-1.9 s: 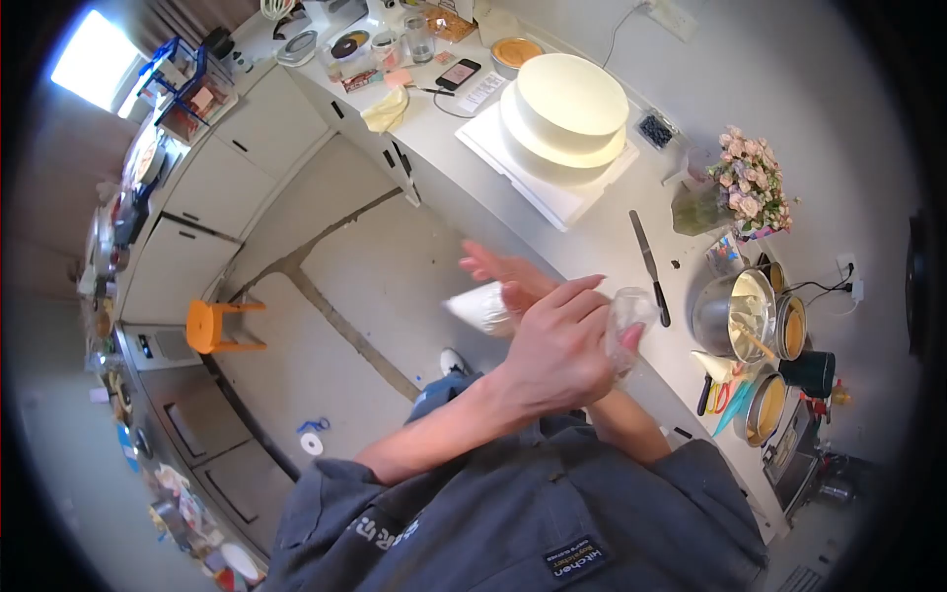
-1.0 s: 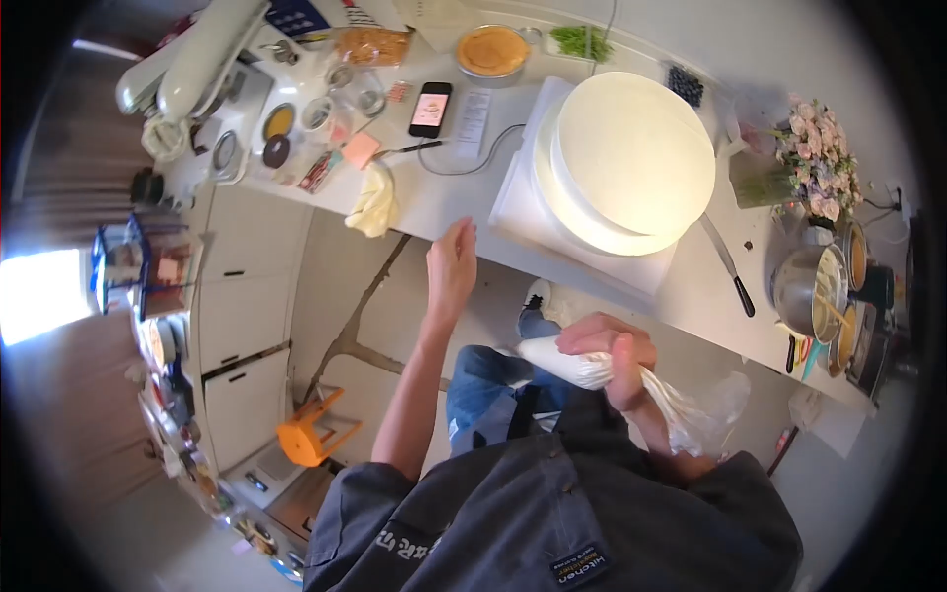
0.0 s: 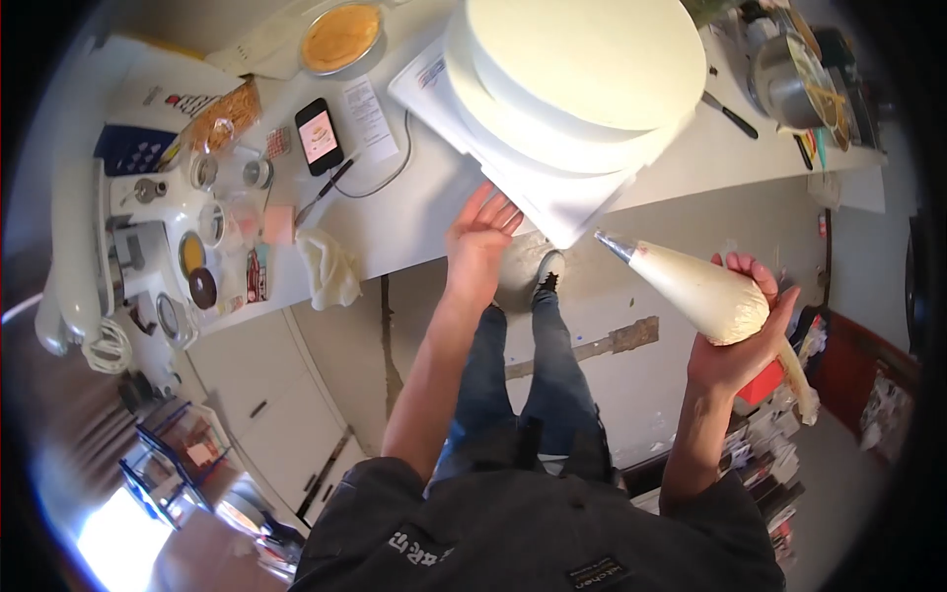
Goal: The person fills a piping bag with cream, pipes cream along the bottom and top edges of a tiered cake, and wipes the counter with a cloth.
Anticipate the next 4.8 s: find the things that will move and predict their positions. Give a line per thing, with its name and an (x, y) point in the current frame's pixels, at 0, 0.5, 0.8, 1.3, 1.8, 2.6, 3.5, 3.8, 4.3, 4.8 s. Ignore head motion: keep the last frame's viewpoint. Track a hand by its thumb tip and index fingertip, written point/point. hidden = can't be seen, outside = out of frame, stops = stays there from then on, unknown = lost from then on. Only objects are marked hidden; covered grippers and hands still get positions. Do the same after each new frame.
piping bag of cream: (698, 292) (720, 262) (766, 221) (743, 196) (733, 197) (730, 195) (722, 201) (722, 200) stops
tiered white cake on square board: (565, 77) (569, 81) (582, 77) (585, 72) (576, 73) stops
left hand: (505, 236)/(498, 183) (571, 250)/(561, 186) (569, 242)/(546, 184) (513, 206)/(523, 182) (491, 198)/(522, 176) (509, 201)/(532, 179) (505, 208)/(526, 187) stops
right hand: (796, 300)/(757, 270) (807, 289)/(765, 275) (833, 248)/(804, 216) (809, 215)/(773, 206) (799, 209)/(764, 208) (796, 200)/(763, 212) (787, 196)/(756, 211) (789, 199)/(759, 210) (794, 193)/(762, 210) (791, 190)/(761, 207)

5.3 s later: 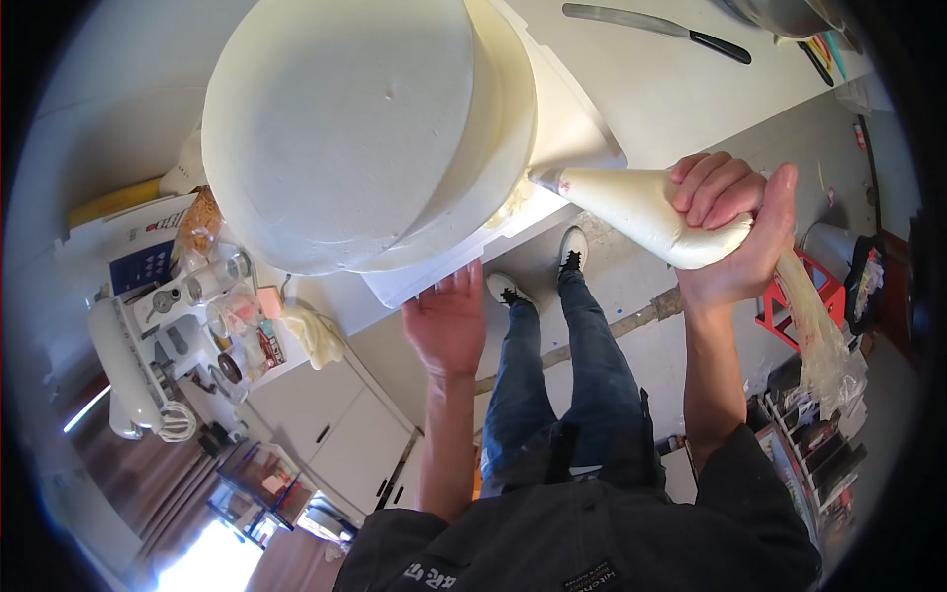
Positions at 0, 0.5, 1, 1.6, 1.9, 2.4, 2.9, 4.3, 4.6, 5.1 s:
piping bag of cream: (651, 213) (652, 209) (654, 212) (652, 198) (651, 196) (652, 206) (654, 194) (660, 189) stops
right hand: (790, 182)/(720, 228) (792, 183)/(722, 229) (789, 178)/(725, 231) (784, 164)/(726, 216) (784, 164)/(726, 216) (780, 163)/(729, 223) (780, 154)/(726, 206) (781, 152)/(729, 205) (783, 150)/(728, 202) (782, 142)/(730, 197)

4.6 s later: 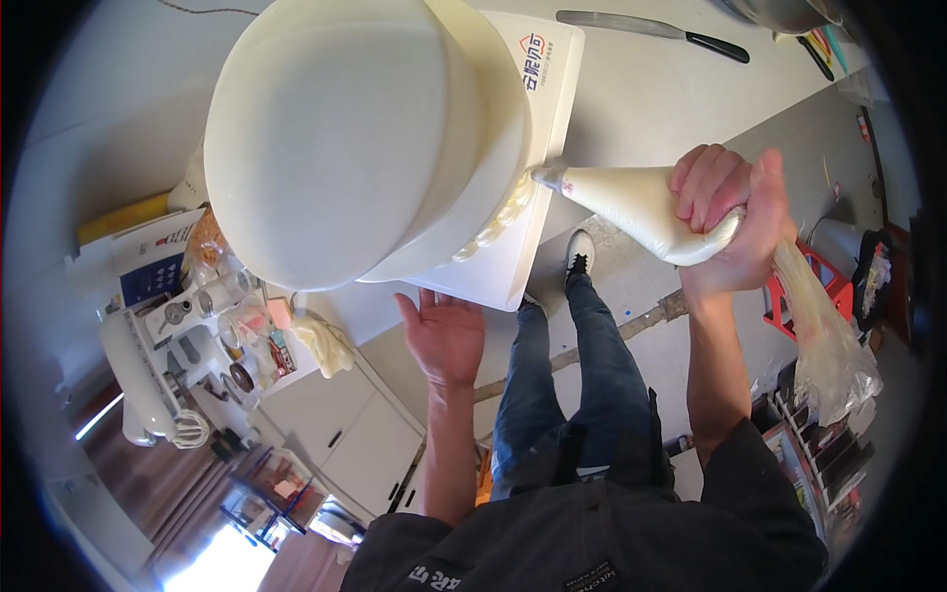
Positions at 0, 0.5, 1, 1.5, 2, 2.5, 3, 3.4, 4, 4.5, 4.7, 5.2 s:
piping bag of cream: (651, 209) (652, 205) (653, 207) (653, 199) (657, 208) (658, 196) (657, 198) (662, 199) (661, 190) (663, 195) (662, 187) (662, 183)
right hand: (775, 164)/(719, 219) (774, 156)/(720, 215) (772, 157)/(723, 214) (767, 149)/(719, 206) (766, 155)/(725, 212) (764, 146)/(720, 199) (762, 146)/(716, 198) (765, 147)/(720, 196) (765, 141)/(727, 193) (762, 141)/(721, 193) (759, 136)/(720, 184) (753, 126)/(709, 157)

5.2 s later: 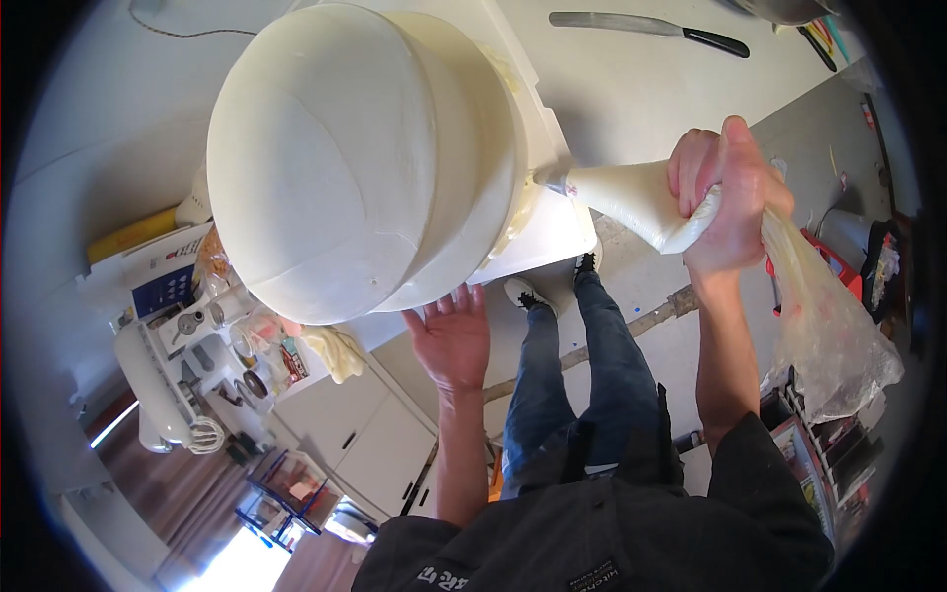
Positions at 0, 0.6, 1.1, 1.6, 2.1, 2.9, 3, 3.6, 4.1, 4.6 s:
piping bag of cream: (648, 203) (642, 196) (638, 189) (638, 192) (692, 235) (700, 580) outside (457, 557) (652, 545) (676, 566)
pale yellow cloth: (334, 354) (334, 354) (334, 354) (334, 354) (334, 354) (334, 354) (334, 354) (334, 354) (327, 345) (391, 271)
left hand: (405, 305)/(427, 286) (401, 302)/(423, 278) (399, 304)/(426, 271) (405, 300)/(425, 270) (390, 315)/(416, 277) (670, 587)/(670, 587) outside outside (339, 377)/(317, 367) (388, 317)/(374, 301)
right hand: (745, 140)/(699, 173) (738, 132)/(704, 191) (731, 118)/(700, 182) (726, 120)/(700, 182) (831, 190)/(767, 247) (687, 541)/(665, 516) (574, 591)/(588, 553) (464, 552)/(470, 538) (706, 575)/(671, 542) (729, 591)/(696, 558)

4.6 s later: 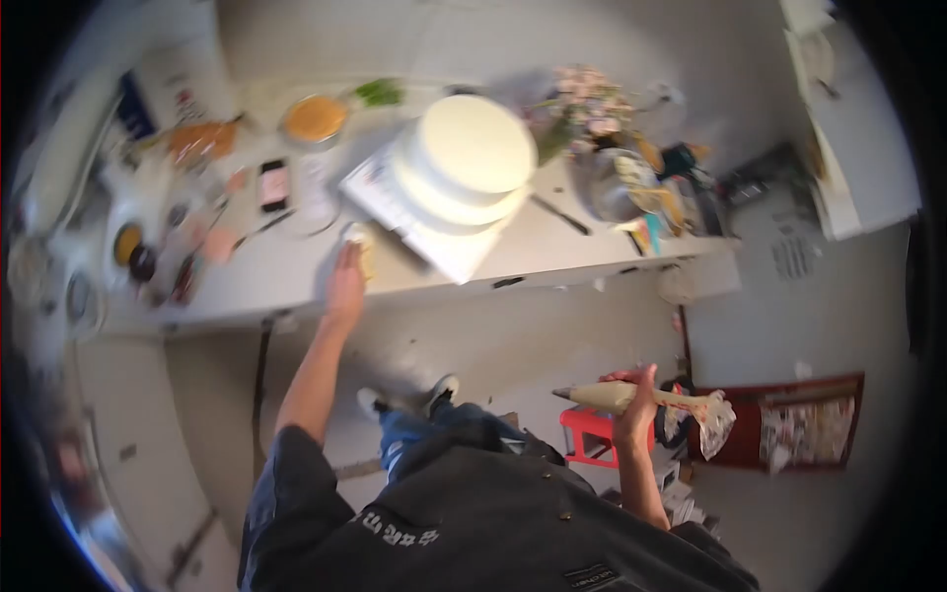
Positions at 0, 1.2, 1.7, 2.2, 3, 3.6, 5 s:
piping bag of cream: (610, 397) (640, 402) (621, 382) (601, 371) (641, 297) (630, 234) (555, 235)
pale yellow cloth: (360, 249) (452, 342) (504, 364) (522, 369) (530, 309) (533, 206) (528, 202)
left hand: (352, 270)/(355, 251) (455, 343)/(449, 334) (506, 367)/(507, 358) (531, 382)/(529, 351) (520, 317)/(535, 299) (541, 241)/(543, 218) (541, 262)/(525, 231)
right hand: (654, 365)/(618, 377) (680, 384)/(638, 384) (620, 350)/(588, 365) (629, 337)/(587, 352) (682, 274)/(652, 281) (654, 215)/(636, 219) (593, 185)/(566, 220)

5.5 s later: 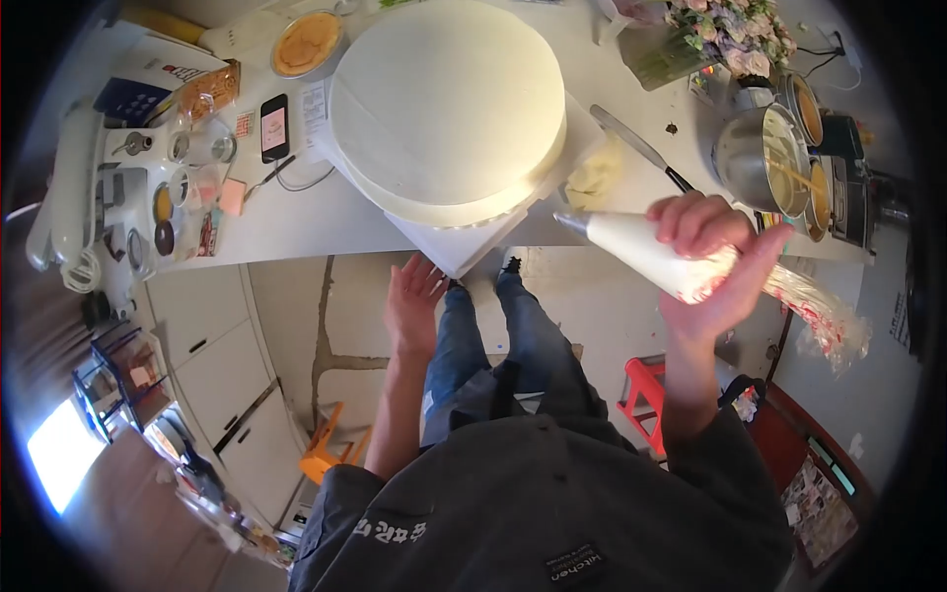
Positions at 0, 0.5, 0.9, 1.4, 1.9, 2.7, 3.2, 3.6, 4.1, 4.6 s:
piping bag of cream: (658, 255) (647, 207) (630, 191) (625, 197) (624, 197) (623, 180) (624, 179) (622, 178) (624, 172) (627, 164)
left hand: (394, 267)/(422, 256) (389, 244)/(430, 219) (399, 255)/(431, 223) (390, 258)/(416, 224) (397, 255)/(429, 228) (389, 255)/(423, 229) (388, 252)/(424, 231) (388, 253)/(423, 228) (391, 250)/(423, 227) (396, 255)/(427, 227)
right hand: (787, 240)/(701, 262) (753, 181)/(676, 203) (722, 156)/(657, 185) (709, 153)/(655, 191) (706, 145)/(654, 189) (703, 133)/(660, 174) (701, 127)/(661, 173) (697, 124)/(658, 169) (699, 119)/(663, 169) (700, 114)/(662, 160)

